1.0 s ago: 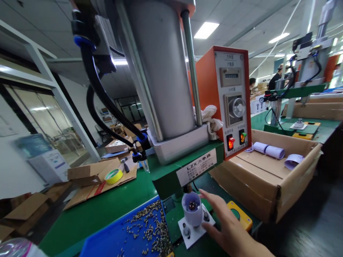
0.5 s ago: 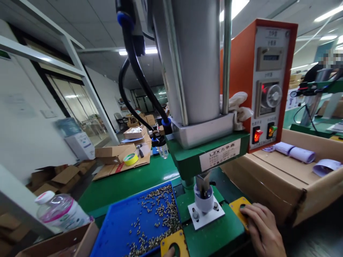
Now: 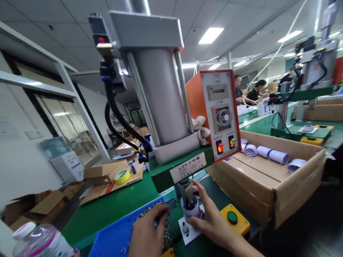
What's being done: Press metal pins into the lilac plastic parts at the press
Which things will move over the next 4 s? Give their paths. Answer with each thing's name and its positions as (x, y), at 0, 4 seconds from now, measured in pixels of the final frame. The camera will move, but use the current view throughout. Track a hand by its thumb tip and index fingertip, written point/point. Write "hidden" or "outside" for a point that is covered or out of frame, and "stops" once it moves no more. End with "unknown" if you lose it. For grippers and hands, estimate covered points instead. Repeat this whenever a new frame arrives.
right hand: (193, 220)/(194, 186) (240, 231)/(236, 217)

